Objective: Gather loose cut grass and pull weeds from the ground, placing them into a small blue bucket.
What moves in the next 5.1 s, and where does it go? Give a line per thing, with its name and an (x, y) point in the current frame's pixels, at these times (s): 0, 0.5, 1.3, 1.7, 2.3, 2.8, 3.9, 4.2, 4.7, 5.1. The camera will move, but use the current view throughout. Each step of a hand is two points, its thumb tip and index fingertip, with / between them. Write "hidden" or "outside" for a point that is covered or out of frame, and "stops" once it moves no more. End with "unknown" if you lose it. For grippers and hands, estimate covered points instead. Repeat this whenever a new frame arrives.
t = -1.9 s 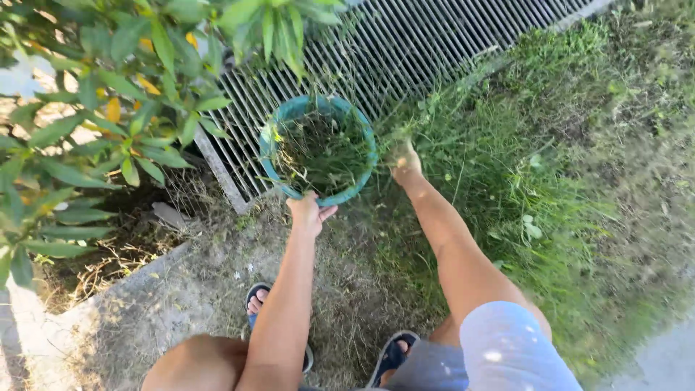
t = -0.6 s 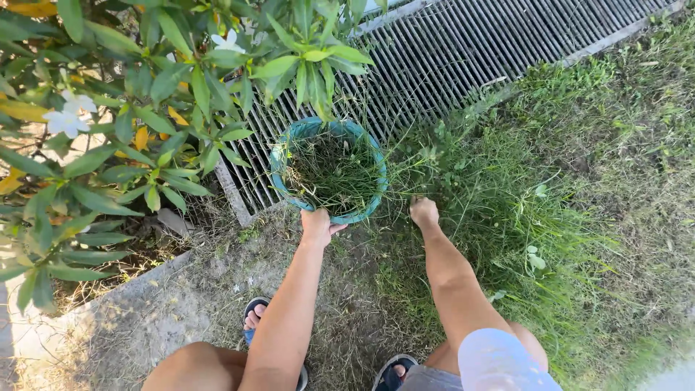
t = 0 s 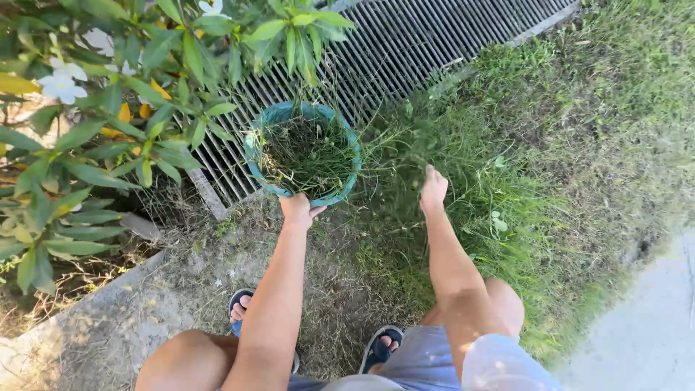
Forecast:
small blue bucket: (303, 153) (303, 153) (323, 144) (332, 157) (331, 158) (306, 161) (307, 158) (308, 160) (313, 155) (343, 153)
handful of grass and weeds: (426, 163) (419, 189) (404, 73) (334, 148) (327, 168) hidden hidden hidden hidden hidden
handful of grass and weeds: hidden hidden hidden hidden hidden hidden (388, 129) (401, 140) (390, 189) (455, 137)
left hand: (301, 190)/(298, 179) (300, 184)/(298, 177) (312, 190)/(301, 175) (313, 193)/(311, 190) (319, 194)/(302, 196) (279, 192)/(280, 198) (294, 199)/(281, 192) (295, 195)/(290, 193) (302, 189)/(301, 187) (321, 191)/(314, 183)
right hand: (426, 166)/(423, 179) (426, 186)/(420, 191) (402, 72)/(398, 93) (318, 167)/(324, 159) (323, 191)/(326, 188) (421, 132)/(424, 138) (383, 134)/(394, 142) (391, 148)/(396, 154) (387, 189)/(386, 198) (461, 134)/(451, 143)

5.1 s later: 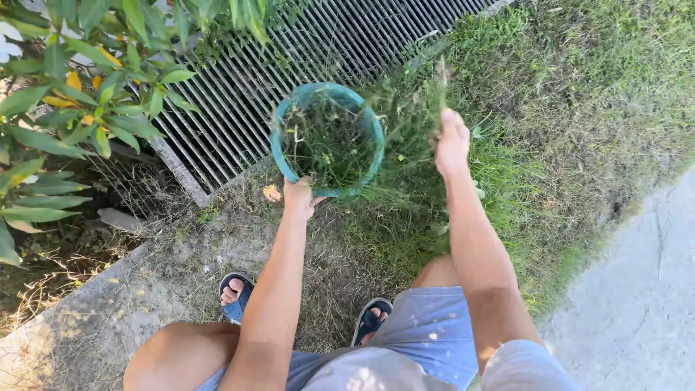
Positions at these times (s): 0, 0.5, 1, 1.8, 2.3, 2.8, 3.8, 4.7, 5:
small blue bucket: (327, 139) (352, 153) (323, 125) (361, 145) (367, 136) (368, 147) (362, 150) stops
handful of grass and weeds: (437, 117) (355, 166) hidden hidden hidden hidden hidden hidden hidden
handful of grass and weeds: hidden hidden hidden (441, 198) (427, 205) (425, 207) (419, 205) (377, 138) hidden
left hand: (307, 179)/(299, 171) (329, 189)/(308, 173) (313, 175)/(316, 171) (338, 183)/(330, 179) (345, 177)/(344, 181) (347, 181)/(340, 185) (305, 195)/(299, 208) (347, 171)/(370, 173) (317, 161)/(342, 155)
right hand: (442, 113)/(433, 123) (355, 183)/(352, 181) (461, 152)/(461, 160) (435, 206)/(439, 202) (419, 217)/(423, 218) (416, 207)/(415, 207) (415, 202)/(415, 209) (361, 132)/(363, 108) (336, 107)/(345, 82)

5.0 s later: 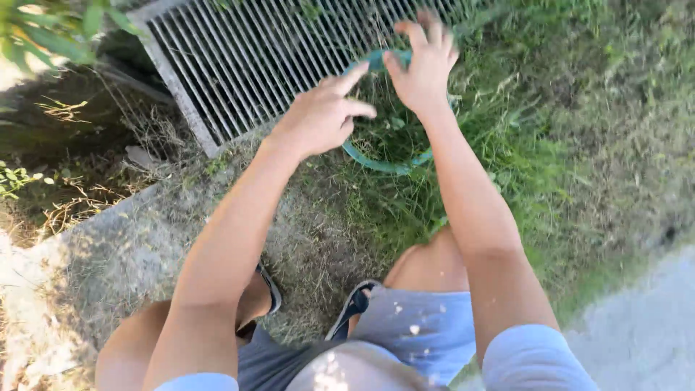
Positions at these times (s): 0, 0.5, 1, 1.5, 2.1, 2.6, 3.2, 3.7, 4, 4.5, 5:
small blue bucket: (393, 113) (393, 113) (393, 109) (358, 129) (358, 129) (358, 129) (358, 129) (358, 129) (335, 218) (339, 234) (339, 234)
left hand: (344, 118)/(373, 117) (301, 116)/(312, 103) (267, 132)/(271, 85) (396, 255)/(368, 242) (367, 272)/(363, 233) (415, 325)/(410, 309) (353, 284)/(342, 276) (382, 233)/(362, 223) (398, 266)/(364, 263) (472, 296)/(454, 294) (426, 267)/(414, 260)
right hand: (375, 59)/(391, 30) (388, 130)/(399, 116) (426, 143)/(425, 144) (417, 155)/(418, 152) (354, 237)/(344, 200) (450, 269)/(441, 247) (513, 253)/(507, 243) (511, 239)/(503, 225) (535, 227)/(526, 216) (574, 202)/(558, 197) (519, 215)/(514, 213)

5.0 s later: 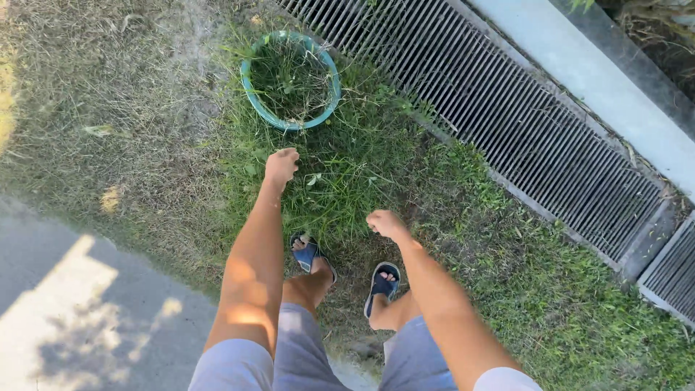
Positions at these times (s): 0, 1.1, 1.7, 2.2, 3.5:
small blue bucket: (290, 79) (306, 87) (263, 135) (258, 131) (301, 109)
left hand: (298, 152)/(297, 149) (293, 121)/(297, 126) (252, 165)/(258, 173) (259, 164)/(266, 167) (303, 149)/(303, 148)
right hand: (367, 219)/(367, 220) (357, 184)/(345, 194) (396, 113)/(383, 113) (363, 169)/(360, 142) (362, 165)/(366, 169)

